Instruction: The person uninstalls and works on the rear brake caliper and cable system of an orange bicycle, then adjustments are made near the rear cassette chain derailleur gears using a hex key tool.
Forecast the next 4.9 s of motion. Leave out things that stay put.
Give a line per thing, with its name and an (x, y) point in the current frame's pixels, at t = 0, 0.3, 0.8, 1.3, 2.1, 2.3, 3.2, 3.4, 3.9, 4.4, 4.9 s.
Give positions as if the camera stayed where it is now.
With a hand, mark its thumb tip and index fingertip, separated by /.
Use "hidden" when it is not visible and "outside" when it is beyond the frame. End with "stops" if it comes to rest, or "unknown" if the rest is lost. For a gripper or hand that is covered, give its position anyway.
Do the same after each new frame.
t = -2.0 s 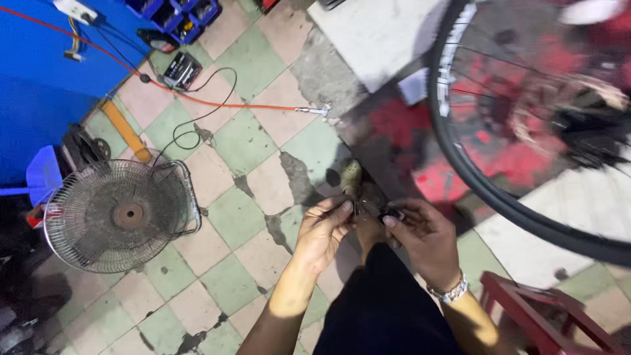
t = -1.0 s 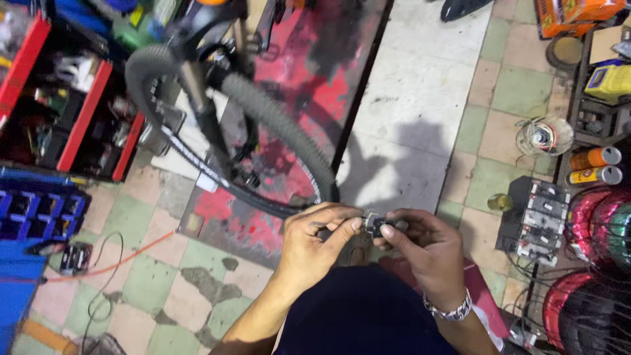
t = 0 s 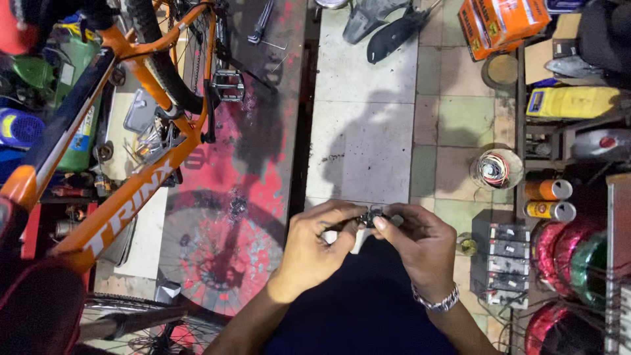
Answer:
small brake pads with metal spring clip: (369, 217) (371, 127) (378, 3) (281, 2) outside outside outside outside outside outside outside
left hand: (355, 224)/(363, 210) (365, 131)/(362, 120) (373, 14)/(370, 12) (279, 11)/(273, 8) outside outside outside outside outside outside outside
right hand: (382, 223)/(386, 210) (381, 135)/(385, 117) outside outside outside outside outside outside outside outside outside

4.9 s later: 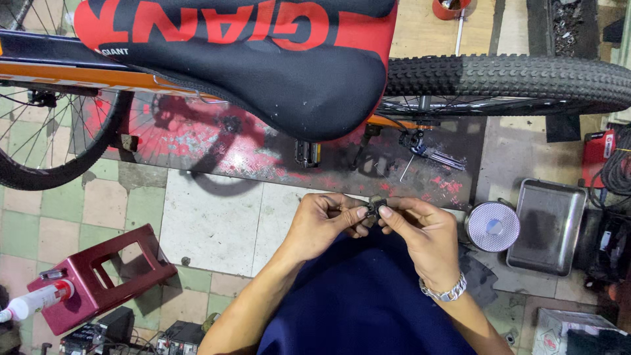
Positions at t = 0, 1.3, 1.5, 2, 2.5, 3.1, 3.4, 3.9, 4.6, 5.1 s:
small brake pads with metal spring clip: (374, 210) (365, 218) (365, 226) (415, 225) (464, 190) (423, 191) (416, 194) (408, 203) (378, 190) (398, 177)
black brake caliper with cable: (409, 140) (409, 140) (409, 140) (409, 140) (409, 140) (409, 140) (409, 140) (409, 140) (403, 142) (414, 162)
left hand: (362, 210)/(364, 217) (354, 223)/(357, 219) (354, 230)/(356, 227) (408, 228)/(406, 227) (400, 148)/(388, 138) (420, 198)/(416, 188) (412, 202)/(408, 199) (412, 215)/(407, 207) (382, 194)/(379, 192) (403, 181)/(398, 181)
right hand: (385, 213)/(384, 202) (372, 231)/(374, 211) (367, 240)/(374, 220) (420, 231)/(419, 223) (465, 195)/(463, 189) (426, 196)/(424, 169) (420, 199)/(414, 168) (412, 207)/(404, 185) (396, 153)/(400, 138) (427, 165)/(412, 173)

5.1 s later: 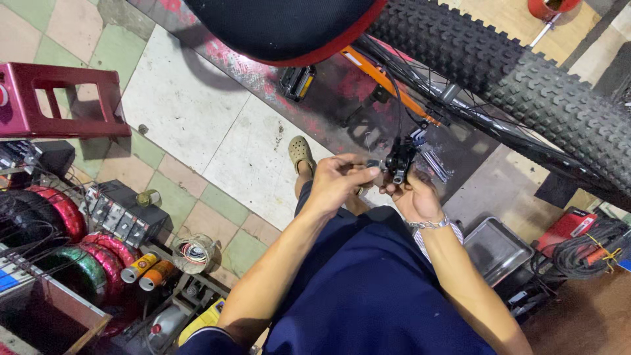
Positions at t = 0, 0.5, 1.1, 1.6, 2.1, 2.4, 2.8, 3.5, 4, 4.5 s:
black brake caliper with cable: (399, 158) (391, 161) (386, 160) (385, 159) (385, 160) (386, 158) (387, 157) (403, 154) stops
left hand: (375, 171)/(371, 168) (375, 167)/(370, 165) (370, 166)/(368, 161) (368, 164)/(368, 154) (367, 163)/(366, 155) (370, 161)/(366, 157) (371, 163)/(369, 159) (364, 166)/(367, 161) (362, 165)/(365, 158) (365, 160)/(370, 158)
right hand: (411, 167)/(392, 166) (401, 167)/(388, 164) (393, 166)/(379, 161) (392, 165)/(378, 160) (390, 165)/(381, 163) (389, 164)/(380, 165) (393, 165)/(384, 164) (394, 159)/(386, 152) (384, 161)/(379, 154) (385, 158)/(379, 154)

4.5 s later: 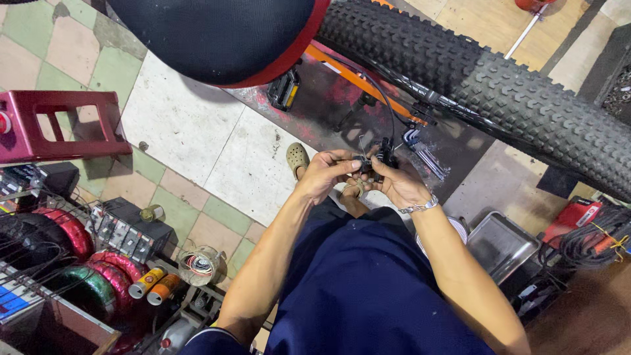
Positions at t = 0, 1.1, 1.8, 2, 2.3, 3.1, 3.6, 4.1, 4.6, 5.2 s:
small brake pads with metal spring clip: (363, 165) (358, 164) (354, 164) (360, 163) (360, 163) (369, 162) (376, 155) hidden hidden hidden
black brake caliper with cable: (385, 158) (389, 156) (380, 161) (379, 162) (373, 162) (379, 161) (391, 154) (411, 143) (418, 148) (400, 154)
left hand: (356, 163)/(361, 161) (354, 169)/(353, 159) (355, 168)/(354, 170) (362, 167)/(361, 166) (362, 165)/(360, 163) (370, 168)/(368, 159) (379, 167)/(380, 140) (386, 154)/(396, 137) (394, 151)/(404, 142) (392, 167)/(388, 143)
right hand: (376, 159)/(370, 156) (371, 163)/(375, 151) (394, 159)/(379, 155) (392, 157)/(376, 154) (382, 160)/(372, 157) (388, 156)/(379, 161) (407, 142)/(383, 143) (425, 126)/(408, 117) (428, 125)/(408, 128) (418, 143)/(403, 135)

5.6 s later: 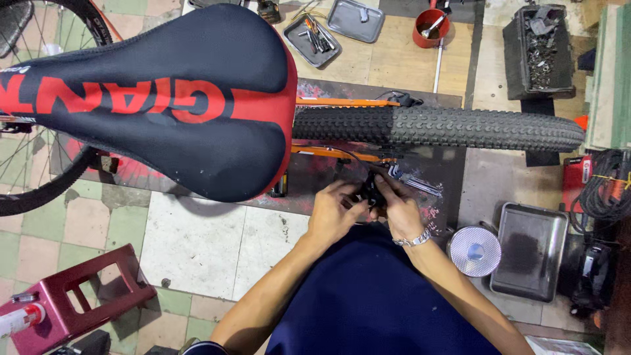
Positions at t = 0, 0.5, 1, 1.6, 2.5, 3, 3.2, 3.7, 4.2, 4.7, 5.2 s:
black brake caliper with cable: (372, 190) (371, 194) (370, 197) (373, 211) (392, 186) (387, 194) (384, 197) (382, 201) (363, 194) stops
left hand: (364, 203)/(359, 188) (358, 199)/(360, 196) (358, 202)/(360, 197) (358, 213)/(362, 216) (349, 200)/(351, 204) (369, 190)/(366, 186) (373, 187)/(370, 184) (360, 209)/(359, 210) (349, 217)/(346, 214) (349, 208)/(345, 204) (351, 206)/(347, 203)
right hand: (380, 180)/(371, 171) (380, 185)/(370, 180) (378, 188)/(369, 180) (369, 219)/(379, 208) (396, 197)/(405, 193) (405, 219)/(399, 206) (396, 209)/(393, 196) (392, 213)/(390, 195) (377, 190)/(368, 188) (364, 188)/(358, 191) (364, 194)/(357, 190)

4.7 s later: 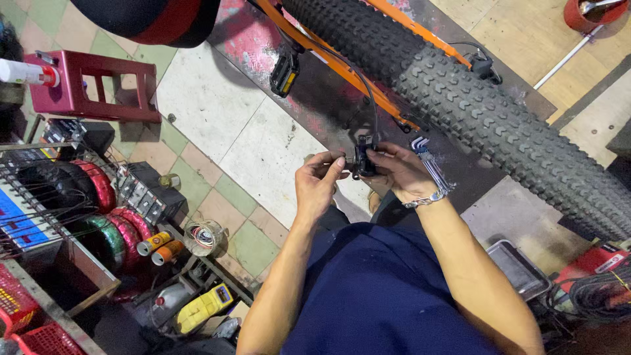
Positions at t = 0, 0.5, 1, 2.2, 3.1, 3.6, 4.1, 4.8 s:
left hand: (341, 161)/(342, 154) (345, 160)/(345, 155) (349, 163)/(348, 158) (344, 163)/(343, 169) (350, 167)/(347, 170) (351, 165)/(347, 167) (350, 169)/(346, 161) (359, 170)/(361, 159)
right hand: (372, 151)/(365, 150) (368, 156)/(364, 148) (367, 158)/(363, 148) (363, 166)/(356, 152) (365, 163)/(355, 154) (363, 178)/(356, 157) stops

